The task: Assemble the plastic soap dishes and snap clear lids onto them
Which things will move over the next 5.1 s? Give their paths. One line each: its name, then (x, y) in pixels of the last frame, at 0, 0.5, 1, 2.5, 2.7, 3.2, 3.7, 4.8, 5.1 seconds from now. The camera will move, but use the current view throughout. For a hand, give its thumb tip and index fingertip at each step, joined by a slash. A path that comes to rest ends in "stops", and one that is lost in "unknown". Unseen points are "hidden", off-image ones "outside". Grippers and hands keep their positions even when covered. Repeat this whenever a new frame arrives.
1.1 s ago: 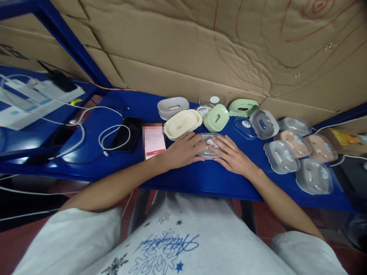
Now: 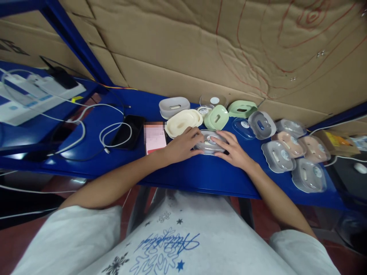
grey soap dish with clear lid: (210, 142) (231, 156) (308, 151) (313, 151) stops
cream soap dish base: (183, 121) (189, 119) (193, 122) (205, 143) (205, 145) (206, 149) hidden hidden hidden
green slotted soap tray: (216, 118) (216, 118) (216, 118) (221, 126) (216, 131) (208, 138) (211, 143) stops
left hand: (204, 151)/(203, 143) (191, 135)/(193, 123) (186, 137)/(193, 128) (198, 152)/(200, 143) (198, 149)/(207, 135) (199, 149)/(201, 142) (199, 152)/(204, 147) stops
right hand: (215, 155)/(210, 138) (234, 170)/(237, 152) (293, 158)/(322, 149) (225, 140)/(224, 132) (224, 142)/(219, 136) (213, 151)/(205, 143) (254, 124)/(263, 111) (213, 131)/(217, 116) (216, 133)/(219, 119)

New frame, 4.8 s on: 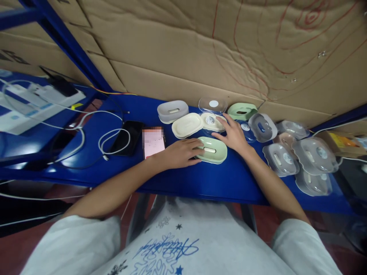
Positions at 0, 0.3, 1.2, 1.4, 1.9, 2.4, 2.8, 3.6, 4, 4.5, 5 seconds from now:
cream soap dish base: (187, 125) (187, 125) (187, 125) (187, 125) (187, 125) (197, 137) (196, 138) (200, 151) hidden hidden hidden
green slotted soap tray: (212, 150) (210, 151) (209, 151) (210, 151) (213, 149) (233, 141) stops
grey slotted soap tray: (173, 112) (173, 112) (173, 112) (173, 112) (173, 112) (173, 112) (178, 114) (201, 140) (196, 142) stops
clear lid with sticker: (213, 121) (216, 121) (210, 146) (210, 148) (213, 146) (234, 138) stops
clear lid with sticker: (213, 105) (213, 105) (213, 105) (213, 105) (213, 105) (213, 105) (213, 105) (213, 105) (213, 105) (211, 107) (198, 138)
left hand: (201, 159)/(205, 154) (200, 159)/(203, 153) (200, 157)/(207, 143) (200, 156)/(208, 145) (201, 152)/(207, 139) (190, 139)/(198, 136) (173, 123)/(177, 118) (193, 151)/(194, 146) (189, 154)/(190, 148) (190, 151)/(195, 141) (191, 151)/(198, 126)
right hand: (213, 134)/(216, 119) (216, 137)/(219, 122) (216, 166)/(213, 145) (217, 166)/(215, 147) (216, 162)/(215, 146) (239, 148)/(238, 134) (209, 165)/(201, 150) (212, 156)/(206, 143) (208, 144)/(200, 139) (219, 110)/(217, 107) (210, 149)/(200, 139)

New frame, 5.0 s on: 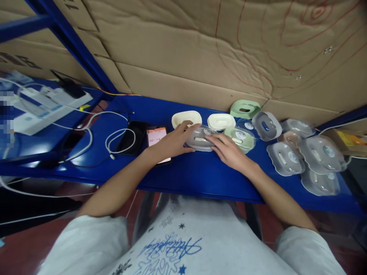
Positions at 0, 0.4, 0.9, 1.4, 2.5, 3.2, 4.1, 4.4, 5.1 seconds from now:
cream soap dish base: (186, 118) (186, 118) (186, 118) (186, 118) (206, 144) (202, 153) hidden hidden hidden
green slotted soap tray: (245, 108) (245, 108) (245, 108) (245, 108) (238, 113) (204, 140) (198, 140) (194, 136) (210, 152)
grey slotted soap tray: (201, 141) (198, 141) (199, 141) (201, 139) (180, 109) stops
clear lid with sticker: (201, 137) (199, 137) (200, 137) (202, 136) (181, 106) stops
clear lid with sticker: (248, 126) (248, 126) (248, 126) (248, 126) (248, 126) (248, 126) (247, 128) (247, 128) (234, 136)
left hand: (194, 150)/(201, 125) (193, 150)/(199, 130) (194, 150)/(194, 132) (187, 138)/(193, 126) (195, 153)/(198, 154) (196, 150)/(200, 141) (192, 151)/(189, 145) (188, 147)/(190, 141) (198, 163)/(202, 158)
right hand: (214, 148)/(203, 138) (212, 150)/(197, 144) (212, 150)/(198, 139) (210, 149)/(202, 137) (240, 114)/(242, 109) (207, 151)/(200, 145) (224, 122)/(221, 120) (250, 131)/(250, 130) (233, 144)/(236, 129)

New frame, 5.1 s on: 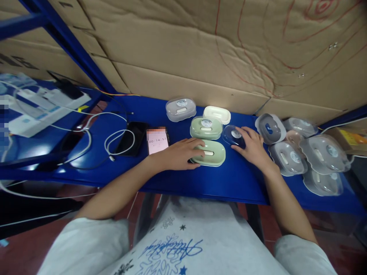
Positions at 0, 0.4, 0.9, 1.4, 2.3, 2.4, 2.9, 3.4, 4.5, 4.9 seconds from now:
cream soap dish base: (217, 115) (217, 115) (217, 115) (217, 115) (209, 157) (207, 156) (209, 154) (207, 158) hidden hidden
green slotted soap tray: (206, 128) (206, 128) (206, 128) (202, 128) (188, 125) stops
green slotted soap tray: (210, 153) (210, 152) (206, 152) (244, 130) (249, 131) stops
grey slotted soap tray: (271, 128) (271, 128) (271, 128) (271, 128) (270, 124) (271, 123) (271, 122) (225, 145) (211, 147) (212, 148)
clear lid with sticker: (206, 125) (206, 125) (206, 125) (202, 124) (188, 122) stops
clear lid with sticker: (235, 136) (219, 146) (207, 148) (245, 126) (250, 128) stops
left hand: (199, 164)/(203, 158) (201, 163)/(211, 136) (202, 162)/(209, 138) (200, 150)/(203, 136) (203, 169)/(208, 163) (202, 167)/(206, 161) (199, 164)/(206, 158) (200, 158)/(216, 142) (198, 157)/(208, 144) (199, 156)/(206, 147)
right hand: (234, 144)/(237, 128) (224, 157)/(220, 139) (212, 164)/(205, 147) (242, 139)/(235, 124) (271, 131)/(266, 127) (273, 135)/(273, 130) (274, 132)/(274, 133) (240, 133)/(234, 136) (213, 161)/(203, 151) (267, 122)/(272, 121)

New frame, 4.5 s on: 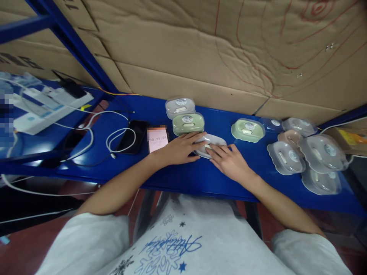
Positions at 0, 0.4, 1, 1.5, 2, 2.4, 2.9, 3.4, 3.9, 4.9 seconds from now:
green slotted soap tray: (189, 124) (189, 124) (189, 124) (189, 124) (189, 124) (189, 124) (201, 118) (201, 118) (194, 126) (201, 131)
grey slotted soap tray: (210, 145) (211, 146) (211, 149) (210, 148) (207, 149) (207, 147) (227, 133) (227, 133) (227, 133) (228, 154)
clear lid with sticker: (188, 121) (188, 121) (188, 121) (188, 121) (188, 121) (188, 121) (201, 116) (201, 116) (194, 124) (201, 123)
clear lid with sticker: (273, 125) (272, 124) (253, 129) (235, 145) (209, 144) (207, 143) (229, 130) stops
grey soap dish: (286, 158) (286, 158) (286, 158) (286, 158) (286, 158) (286, 158) (286, 158) (257, 134) stops
clear lid with sticker: (288, 157) (288, 157) (288, 157) (288, 157) (288, 157) (288, 157) (288, 157) (258, 131) (258, 130) (270, 126)
left hand: (198, 156)/(207, 143) (198, 155)/(205, 146) (201, 158)/(204, 148) (200, 158)/(208, 137) (202, 160)/(208, 131) (202, 156)/(207, 134) (199, 150)/(204, 137) (198, 144)/(203, 132) (192, 135)/(192, 123) (195, 133)/(197, 130)
right hand: (212, 159)/(202, 150) (265, 122)/(270, 121) (243, 135)/(250, 121) (236, 156)/(231, 138) (211, 160)/(203, 145) (211, 157)/(203, 143) (244, 135)/(247, 123) (248, 143)/(250, 127) (256, 136)/(256, 127) (223, 151)/(224, 145)

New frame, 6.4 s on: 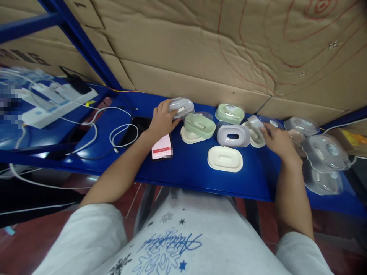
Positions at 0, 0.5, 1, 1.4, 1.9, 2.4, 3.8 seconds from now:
grey soap dish with clear lid: (326, 154) (326, 154) (326, 154) (326, 154) (326, 154) (296, 134) (221, 104)
cream soap dish base: hidden (189, 112) (189, 112) (189, 112) (189, 112) (189, 112) (206, 118)
clear lid with sticker: (231, 110) (230, 110) (232, 109) (234, 109) (243, 107) (243, 107) hidden
left hand: (180, 120)/(179, 112) (178, 110)/(178, 108) (172, 110)/(174, 110) (180, 118)/(180, 117) (184, 120)/(183, 120) (194, 128)/(196, 127) (197, 127)/(197, 111)
right hand: (260, 130)/(260, 124) (233, 120)/(233, 106) unknown

